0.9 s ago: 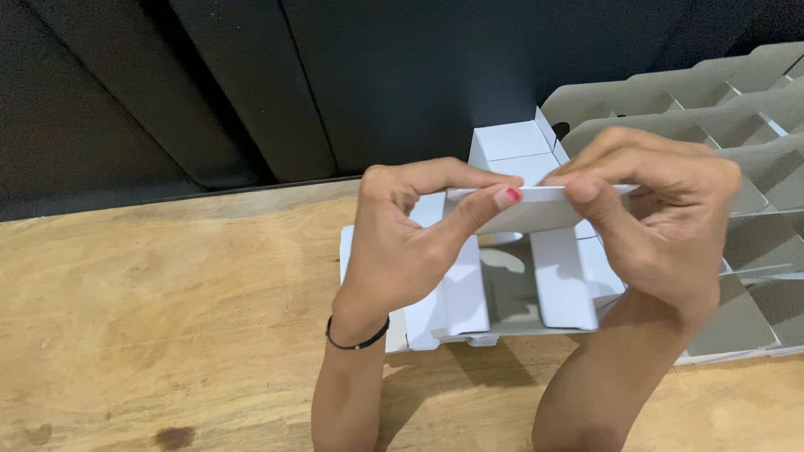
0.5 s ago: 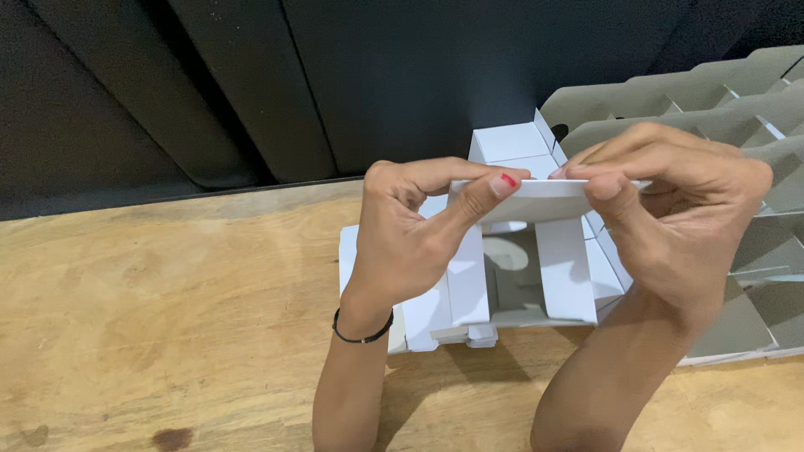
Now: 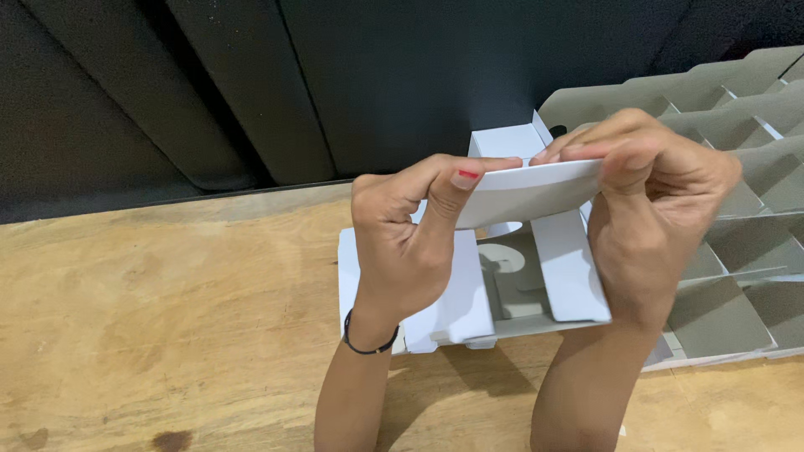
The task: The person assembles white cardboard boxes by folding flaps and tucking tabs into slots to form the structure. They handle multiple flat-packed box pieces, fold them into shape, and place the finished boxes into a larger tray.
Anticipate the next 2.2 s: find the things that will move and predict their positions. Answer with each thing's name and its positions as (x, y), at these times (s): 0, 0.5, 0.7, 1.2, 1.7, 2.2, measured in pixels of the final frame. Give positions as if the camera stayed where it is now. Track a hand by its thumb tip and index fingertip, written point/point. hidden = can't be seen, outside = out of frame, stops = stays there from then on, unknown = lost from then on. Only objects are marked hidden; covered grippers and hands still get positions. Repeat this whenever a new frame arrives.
left hand: (464, 168)/(507, 169) (434, 159)/(494, 166) (468, 166)/(505, 175) (486, 169)/(497, 180) (410, 162)/(497, 175) (407, 139)/(481, 159)
right hand: (623, 150)/(564, 169) (663, 132)/(562, 169) (676, 131)/(568, 174) (597, 155)/(560, 176) (626, 143)/(543, 167) (527, 188)/(535, 132)

